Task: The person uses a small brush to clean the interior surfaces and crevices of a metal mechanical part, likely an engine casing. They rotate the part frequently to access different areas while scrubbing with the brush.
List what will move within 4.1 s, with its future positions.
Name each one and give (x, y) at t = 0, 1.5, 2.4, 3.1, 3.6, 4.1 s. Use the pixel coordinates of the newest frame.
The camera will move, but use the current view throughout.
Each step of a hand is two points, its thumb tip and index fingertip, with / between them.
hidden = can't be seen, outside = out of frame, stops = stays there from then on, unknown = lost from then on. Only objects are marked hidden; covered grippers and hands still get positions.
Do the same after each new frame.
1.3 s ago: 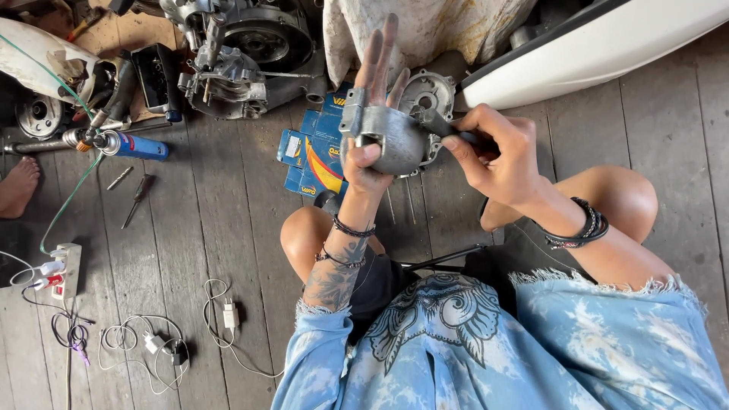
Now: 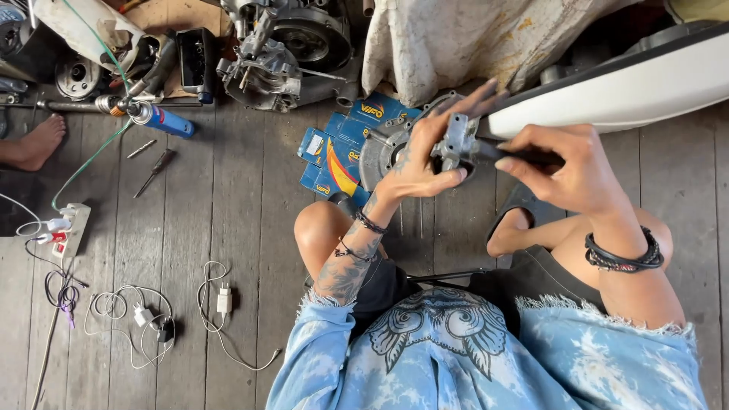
gray metal housing with round disc: (458, 148) (445, 146) (433, 123) (455, 125) stops
small black brush: (526, 156) (538, 133) (535, 122) (527, 130) (501, 169) (517, 153)
left hand: (469, 168)/(496, 96) (445, 168)/(484, 69) (411, 72)/(448, 81) (446, 88)/(434, 93) (455, 95)/(449, 105) (464, 98)/(459, 104)
right hand: (497, 160)/(511, 160) (502, 144)/(504, 128) (511, 115)/(518, 109) (507, 124)/(503, 110) (470, 162)/(478, 157) (490, 143)/(499, 141)

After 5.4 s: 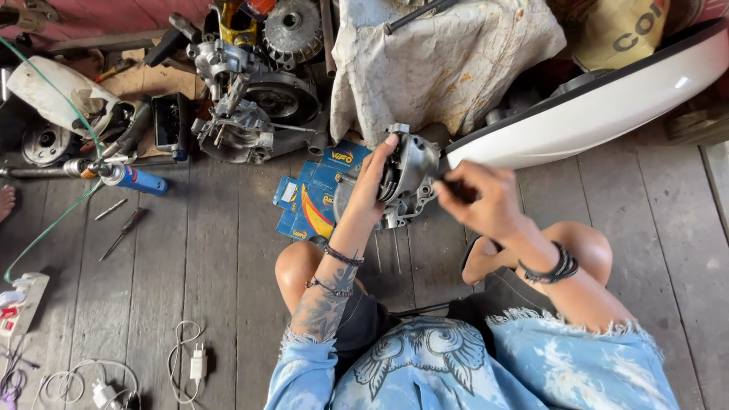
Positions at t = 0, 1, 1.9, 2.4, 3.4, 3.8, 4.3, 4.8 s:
gray metal housing with round disc: (408, 169) (405, 165) (381, 168) (379, 168) (374, 168) (372, 166) (380, 167) (390, 170)
small black brush: (461, 189) (449, 195) (438, 219) (426, 222) (417, 209) (414, 217) (438, 210) (444, 207)
left hand: (397, 135)/(387, 150) (401, 136)/(382, 143) (375, 133)/(374, 143) (367, 126)/(364, 149) (351, 142)/(350, 148) (352, 139)/(344, 146) (327, 139)/(371, 135) (350, 138)/(389, 136)
right hand: (437, 183)/(445, 182) (431, 184)/(441, 184) (417, 201)/(424, 199) (406, 205)/(415, 203) (405, 190)/(423, 198) (403, 198)/(414, 208) (417, 193)/(432, 197) (423, 193)/(437, 198)

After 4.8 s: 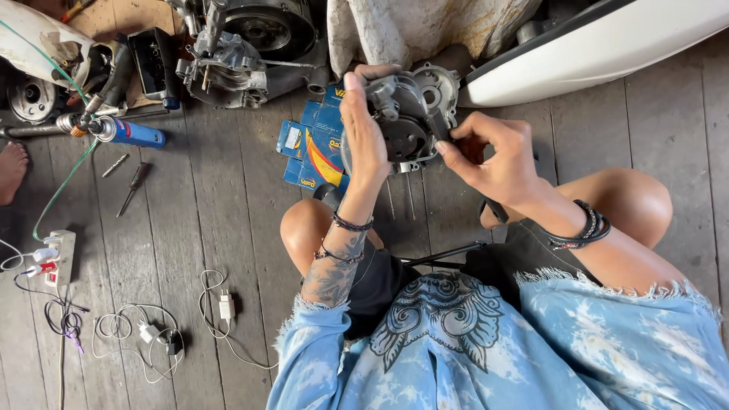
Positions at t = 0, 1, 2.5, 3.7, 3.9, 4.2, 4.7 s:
gray metal housing with round disc: (399, 117) (423, 146) (427, 131) (426, 126) (425, 128) (423, 127) (415, 132)
small black brush: (465, 159) (503, 112) (495, 131) (481, 137) (480, 142) (476, 146) (479, 159)
left hand: (347, 79)/(397, 73) (415, 85)/(457, 104) (409, 85)/(437, 92) (403, 92)/(430, 87) (404, 94)/(429, 89) (392, 87)/(424, 85) (389, 84)/(422, 90)
right hand: (439, 142)/(456, 148) (472, 121)/(479, 111) (463, 120)/(480, 120) (453, 129)/(470, 131) (449, 131)/(467, 136) (456, 139)/(460, 137) (457, 150)/(460, 150)

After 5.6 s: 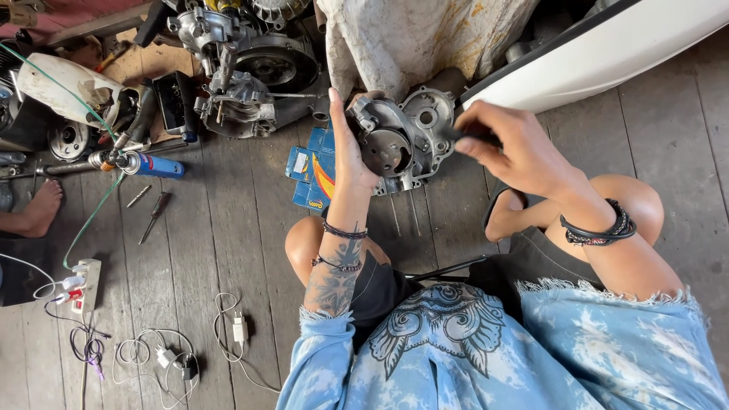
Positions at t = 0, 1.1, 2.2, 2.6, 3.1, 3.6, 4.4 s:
gray metal housing with round disc: (383, 139) (416, 129) (354, 124) (362, 124) (378, 126) (380, 128) (394, 134)
small black brush: (484, 139) (479, 136) (433, 194) (444, 139) (440, 162) (440, 159) (445, 131)
left hand: (335, 92)/(386, 93) (411, 123)/(406, 92) (319, 106)/(358, 80) (323, 110)/(353, 83) (347, 113)/(367, 83) (358, 110)/(378, 83) (390, 108)/(387, 86)
right hand: (458, 141)/(459, 136) (428, 166)/(428, 108) (397, 209)/(405, 153) (428, 142)/(428, 103) (411, 156)/(418, 156) (411, 153)/(419, 155) (413, 148)/(426, 132)

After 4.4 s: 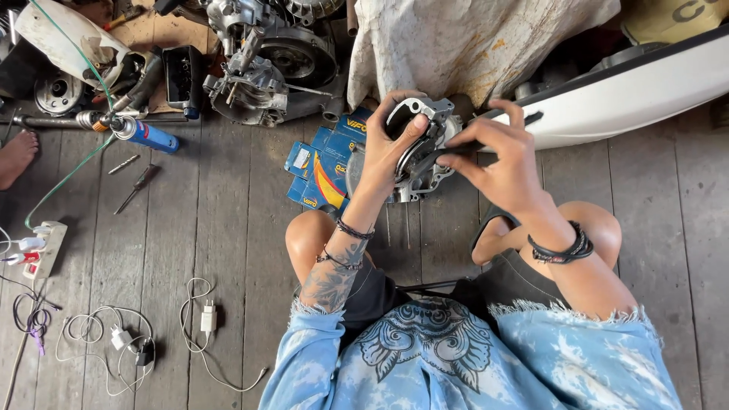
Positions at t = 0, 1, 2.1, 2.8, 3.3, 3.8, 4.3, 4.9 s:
gray metal housing with round disc: (421, 140) (417, 137) (391, 125) (378, 120) (386, 125) (399, 131) (387, 129) (394, 127)
small black brush: (469, 146) (486, 130) (445, 174) (445, 179) (435, 176) (449, 174) (437, 188) (459, 155)
left hand: (424, 114)/(422, 94) (413, 108)/(421, 108) (374, 107)/(369, 86) (340, 102)/(380, 91) (348, 98)/(403, 92) (368, 103)/(414, 122) (365, 87)/(418, 97) (405, 85)/(433, 121)
right hand: (436, 157)/(451, 144) (447, 145)/(472, 136) (429, 155)/(439, 175) (419, 165)/(430, 184) (429, 152)/(428, 175) (440, 147)/(435, 172) (430, 160)/(427, 186) (428, 164)/(442, 158)

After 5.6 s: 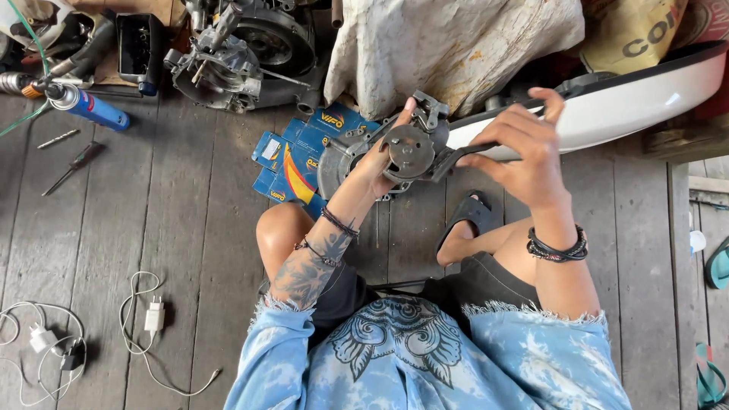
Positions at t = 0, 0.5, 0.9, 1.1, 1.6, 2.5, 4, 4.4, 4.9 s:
gray metal housing with round disc: (417, 140) (422, 164) (418, 156) (411, 139) (400, 125) (407, 137) (418, 138) stops
small black brush: (484, 146) (484, 159) (479, 167) (474, 160) (466, 156) (475, 153) (473, 154) (451, 169) (451, 172)
left hand: (413, 111)/(427, 105) (426, 118)/(443, 137) (416, 115)/(425, 127) (400, 110)/(413, 117) (377, 100)/(390, 98) (389, 112)/(390, 94) (423, 109)/(419, 103) stops
right hand: (452, 159)/(473, 147) (449, 177)/(469, 164) (441, 187)/(459, 172) (435, 175)/(454, 163) (424, 162)/(449, 155) (448, 145)/(467, 150) (441, 144)/(462, 151) (421, 167)/(442, 168) (423, 174)/(446, 171)

